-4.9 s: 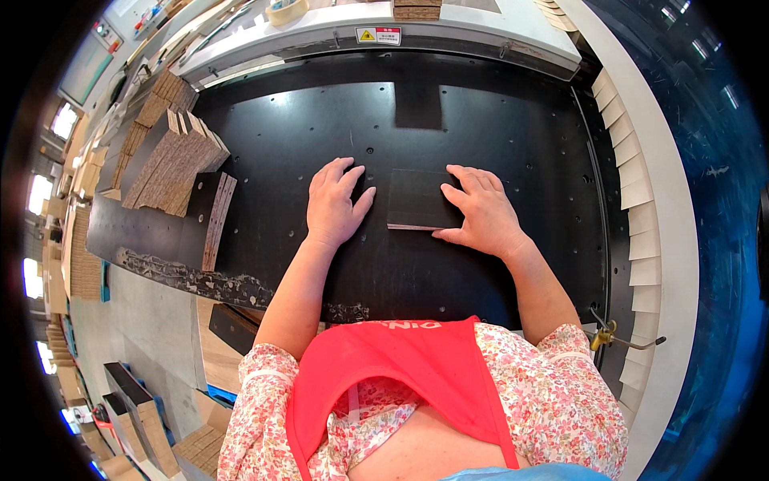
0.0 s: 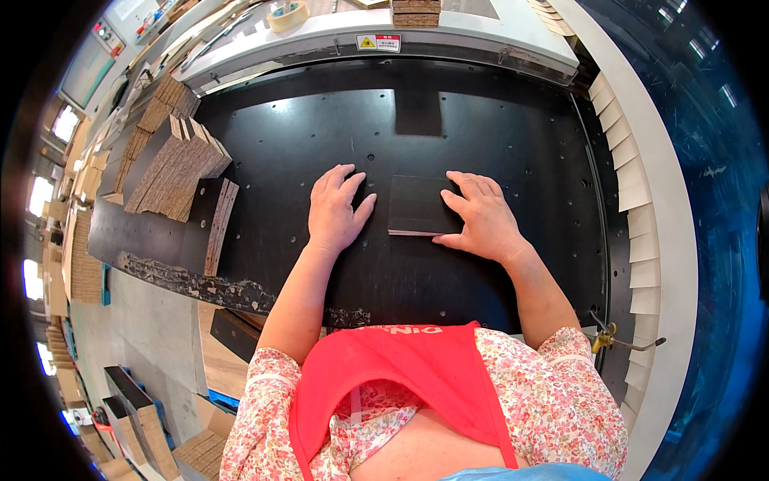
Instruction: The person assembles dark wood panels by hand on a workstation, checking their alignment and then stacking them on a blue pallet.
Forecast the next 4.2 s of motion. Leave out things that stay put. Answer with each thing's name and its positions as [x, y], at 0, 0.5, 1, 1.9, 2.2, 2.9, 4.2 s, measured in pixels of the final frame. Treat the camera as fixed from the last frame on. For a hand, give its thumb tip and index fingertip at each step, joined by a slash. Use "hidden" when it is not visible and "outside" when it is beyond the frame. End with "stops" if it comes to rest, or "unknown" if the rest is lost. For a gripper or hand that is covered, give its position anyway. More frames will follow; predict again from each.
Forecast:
plain dark wood panel: [435, 204] [435, 204] [435, 204] [551, 166] [527, 169] [529, 171] [549, 92]
dark wood panel with two drilled holes: hidden hidden [455, 69] [455, 69] [455, 69] [462, 75] [377, 136]

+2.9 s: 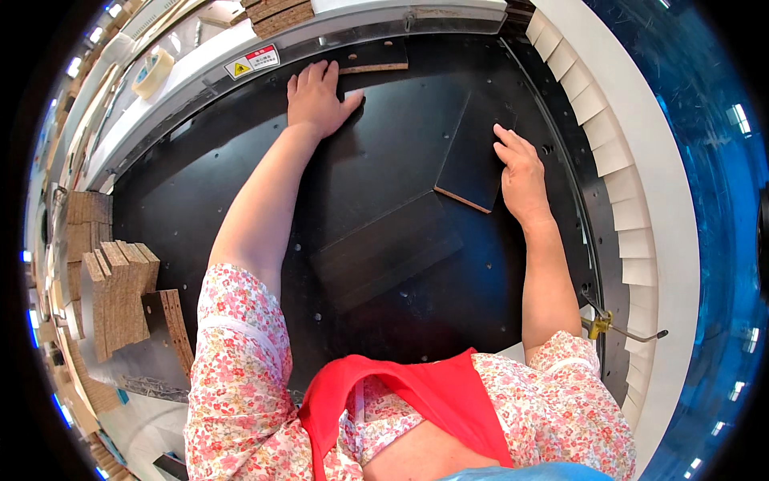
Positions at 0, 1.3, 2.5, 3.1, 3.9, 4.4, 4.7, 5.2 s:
plain dark wood panel: [477, 152] [476, 43] hidden [487, 43] hidden hidden hidden hidden
dark wood panel with two drilled holes: [367, 58] [288, 176] [294, 170] [307, 160] [512, 62] [520, 24] [520, 41] [526, 50]
left hand: [356, 93]/[332, 61] [271, 236]/[254, 209] [282, 219]/[264, 194] [283, 227]/[259, 197] [286, 225]/[270, 205] stops
right hand: [505, 159]/[494, 144] [497, 52]/[501, 53] [461, 34]/[496, 42] [318, 178]/[303, 136] [516, 61]/[517, 53] [516, 44]/[526, 39] [518, 53]/[527, 51] [523, 67]/[533, 66]

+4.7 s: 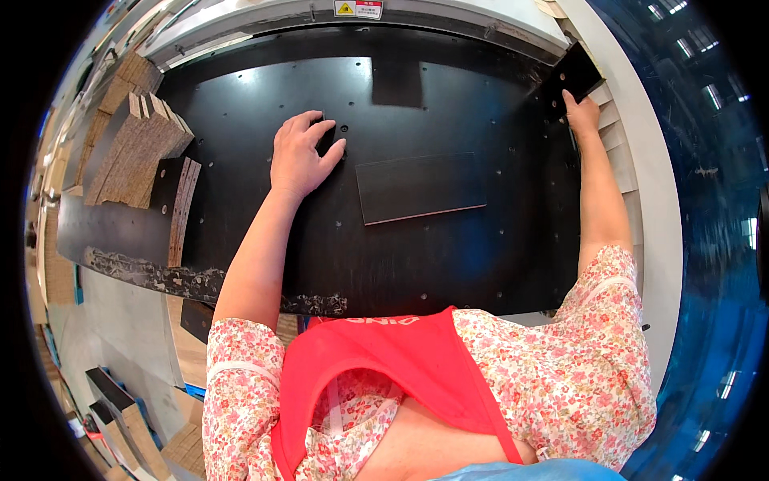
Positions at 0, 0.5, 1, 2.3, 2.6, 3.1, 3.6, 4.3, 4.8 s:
dark wood panel with two drilled holes: [570, 79] [572, 88] [558, 105] [176, 180] [166, 188] [167, 188] [160, 206] stops
left hand: [338, 143]/[329, 125] [339, 143]/[330, 126] [338, 142]/[331, 124] [200, 223]/[146, 197] [186, 222]/[142, 211] [186, 218]/[146, 208] [265, 178]/[247, 152] [315, 180]/[298, 145] [377, 228]/[378, 161]
right hand: [565, 87]/[573, 90] [566, 99]/[573, 102] [567, 109]/[577, 96] [420, 116]/[407, 100] [459, 125]/[449, 111] [483, 137]/[475, 126] [520, 128]/[516, 121] [501, 131]/[503, 123] [501, 132]/[502, 125]

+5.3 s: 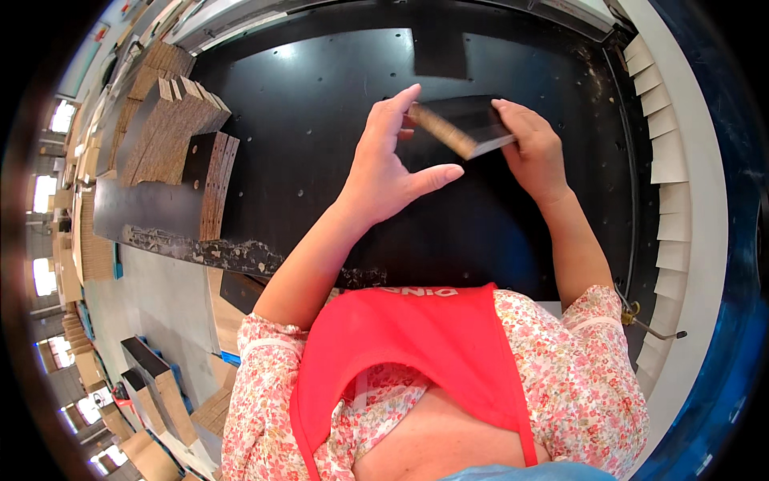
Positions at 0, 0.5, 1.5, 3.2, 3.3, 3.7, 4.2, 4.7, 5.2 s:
plain dark wood panel: [463, 124] [497, 110] [515, 101] stops
left hand: [451, 168]/[415, 89] [448, 140]/[455, 129] [351, 130]/[333, 111] unknown
right hand: [494, 135]/[497, 110] [522, 105]/[496, 97] [524, 121]/[519, 106] unknown

